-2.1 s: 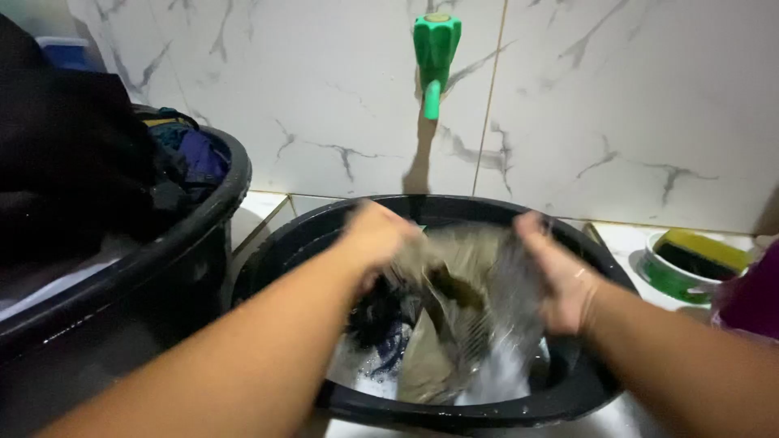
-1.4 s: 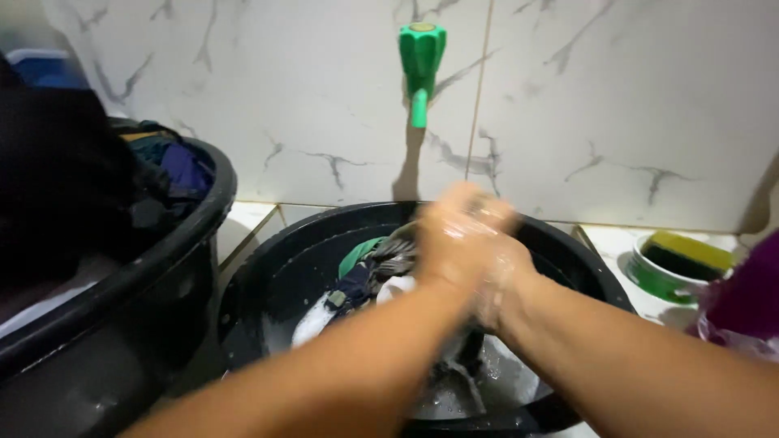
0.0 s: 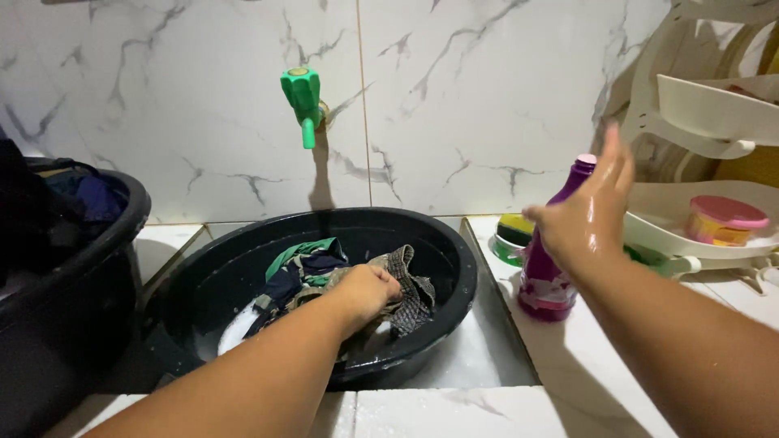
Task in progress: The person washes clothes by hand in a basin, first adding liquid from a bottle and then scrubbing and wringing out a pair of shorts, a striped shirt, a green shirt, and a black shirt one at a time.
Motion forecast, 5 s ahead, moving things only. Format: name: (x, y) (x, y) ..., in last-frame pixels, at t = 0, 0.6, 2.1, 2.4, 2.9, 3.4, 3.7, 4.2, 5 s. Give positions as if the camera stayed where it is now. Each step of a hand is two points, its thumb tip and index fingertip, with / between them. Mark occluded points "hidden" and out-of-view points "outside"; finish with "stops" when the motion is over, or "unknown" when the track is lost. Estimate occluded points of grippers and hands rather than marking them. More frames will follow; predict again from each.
khaki shorts with white pockets: (389, 292) (373, 301) (386, 297) (400, 305) (378, 313) (373, 317) (382, 290) (366, 297) (384, 284)
purple plastic bottle: (554, 249) (482, 238) (532, 262) stops
left hand: (399, 292)/(398, 292) (322, 302)/(324, 308) (351, 291)/(351, 294) (349, 292)/(349, 296) (355, 329)/(347, 292) (349, 330)/(342, 298) (357, 269)/(364, 273) (375, 217)/(375, 226) (350, 302)/(346, 253)
right hand: (528, 209)/(615, 121) (500, 267)/(489, 213) (443, 214)/(476, 150) (439, 277)/(459, 265) (410, 297)/(430, 305) (389, 300)/(395, 321) (433, 238)/(422, 240) (401, 259)/(398, 267) (401, 204)/(395, 210)

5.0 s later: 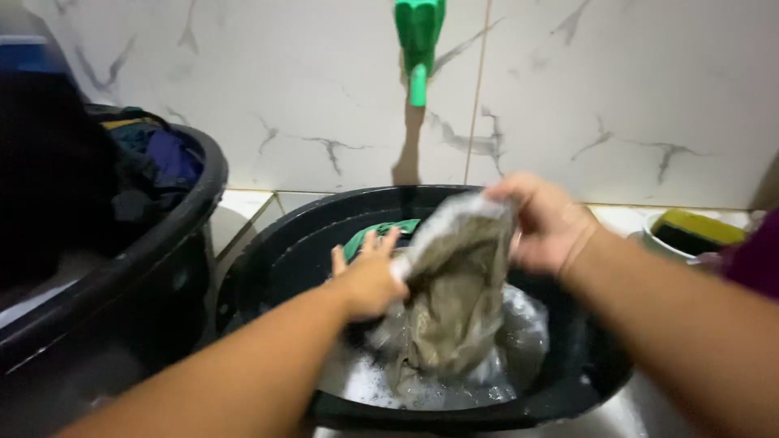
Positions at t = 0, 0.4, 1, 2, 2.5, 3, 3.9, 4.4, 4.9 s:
khaki shorts with white pockets: (458, 286) (432, 267) (440, 269) (441, 292) (431, 242) (460, 244) (442, 278) (459, 259) (430, 316)
left hand: (412, 303)/(407, 242) (540, 194)/(530, 201) (418, 192)/(403, 203) (468, 187)/(466, 202) (363, 176)/(359, 200) (399, 233)/(405, 218) (382, 178)/(369, 196) (414, 293)/(399, 290) (460, 182)/(457, 191)
right hand: (491, 189)/(479, 195) (503, 175)/(496, 183) (455, 156)/(447, 172) (450, 174)/(432, 185) (477, 116)/(423, 169) (505, 125)/(471, 149) (442, 168)/(430, 185) (496, 151)/(473, 158) (439, 200)/(431, 204)

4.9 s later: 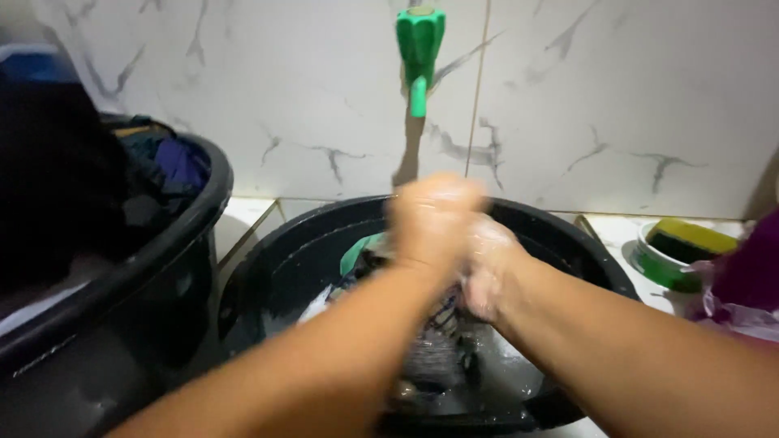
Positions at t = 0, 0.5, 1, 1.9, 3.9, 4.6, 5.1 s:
khaki shorts with white pockets: (441, 322) (411, 281) (446, 266) (444, 269) (443, 271) (462, 271) (464, 335)
left hand: (472, 192)/(468, 200) (382, 207)/(387, 199) (568, 197)/(548, 221) (408, 213)/(416, 226) (449, 169)/(441, 163) (430, 307)/(416, 259) (509, 189)/(511, 202)
right hand: (450, 209)/(442, 212) (465, 197)/(455, 224) (466, 175)/(445, 187) (514, 145)/(497, 157) (457, 189)/(444, 198) (493, 185)/(486, 197) (465, 203)/(451, 206)

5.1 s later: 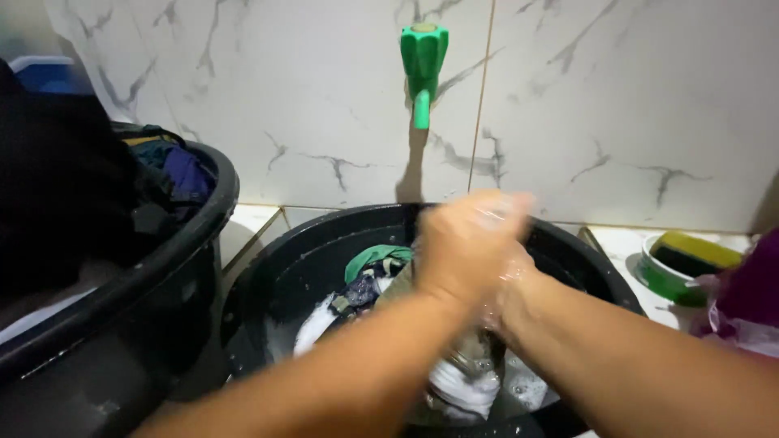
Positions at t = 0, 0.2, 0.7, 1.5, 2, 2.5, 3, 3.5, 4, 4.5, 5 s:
khaki shorts with white pockets: (463, 347) (435, 290) (446, 299) (443, 262) (456, 244) (443, 243) (414, 252) (241, 58) (25, 89) (137, 123) (119, 121)
left hand: (505, 205)/(508, 217) (412, 197)/(404, 207) (408, 344)/(408, 261) (371, 211)/(357, 226) (402, 244)/(448, 241) (356, 220)/(393, 255) (388, 187)/(408, 194) (204, 81)/(147, 28) (8, 119)/outside (112, 122)/(74, 101) (365, 274)/(349, 276)
right hand: (464, 217)/(451, 220) (448, 194)/(439, 205) (456, 217)/(441, 224) (465, 177)/(456, 189) (467, 169)/(466, 167) (479, 166)/(474, 159) (413, 213)/(382, 225) (357, 88)/(354, 103) (294, 150)/(303, 122) (429, 176)/(428, 155) (476, 251)/(471, 235)

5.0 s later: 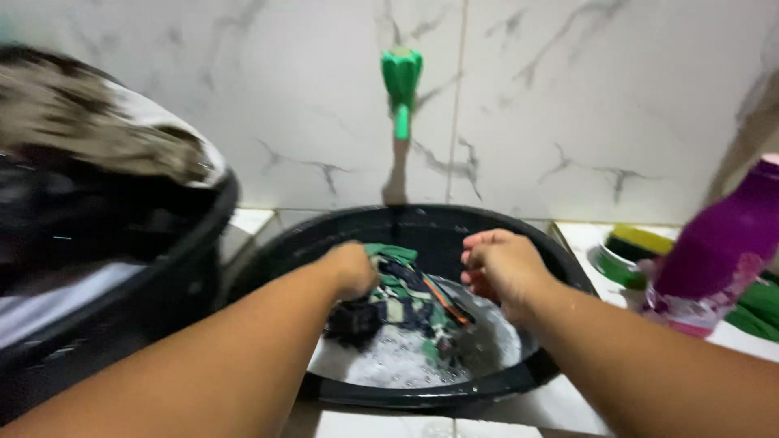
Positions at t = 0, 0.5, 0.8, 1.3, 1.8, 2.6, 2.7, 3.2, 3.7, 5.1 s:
navy and beige striped shirt: (383, 310) (402, 317) (424, 320) (445, 296) (433, 330) (425, 324) (433, 316) (445, 300) (429, 325) (437, 297)
left hand: (374, 277)/(360, 278) (424, 377)/(417, 375) (458, 292)/(460, 296) (461, 157)/(493, 178) (443, 220)/(438, 240) (439, 221)/(434, 221) (423, 227)/(411, 242) (413, 283)/(416, 274) (450, 203)/(443, 211) (373, 203)/(372, 225)
right hand: (471, 260)/(468, 246) (454, 306)/(448, 292) (453, 298)/(450, 291) (508, 169)/(497, 180) (446, 223)/(446, 225) (444, 233)/(446, 237) (441, 234)/(447, 235) (499, 196)/(486, 189) (459, 213)/(450, 223) (473, 240)/(474, 251)

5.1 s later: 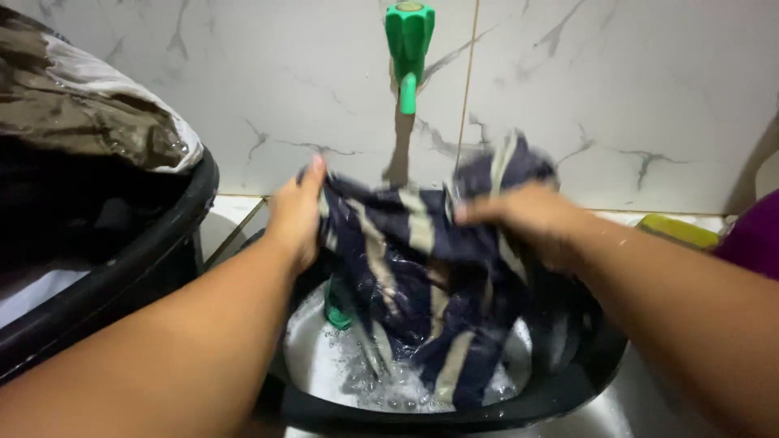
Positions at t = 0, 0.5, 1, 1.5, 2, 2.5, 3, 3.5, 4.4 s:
navy and beige striped shirt: (426, 280) (399, 357) (414, 352) (456, 227) (484, 319) (438, 309) (486, 291) (428, 288) (433, 286)
left hand: (345, 178)/(346, 204) (426, 245)/(436, 248) (413, 360)/(416, 364) (403, 301)/(403, 297) (525, 172)/(508, 204) (395, 277)/(371, 233) (486, 170)/(501, 176) (370, 212)/(353, 203) (417, 187)/(407, 186)
right hand: (461, 214)/(460, 226) (425, 370)/(414, 307) (432, 352)/(401, 293) (486, 57)/(455, 91) (483, 216)/(454, 223) (501, 200)/(448, 248) (509, 150)/(458, 174) (515, 157)/(457, 194) (447, 172)/(425, 196)

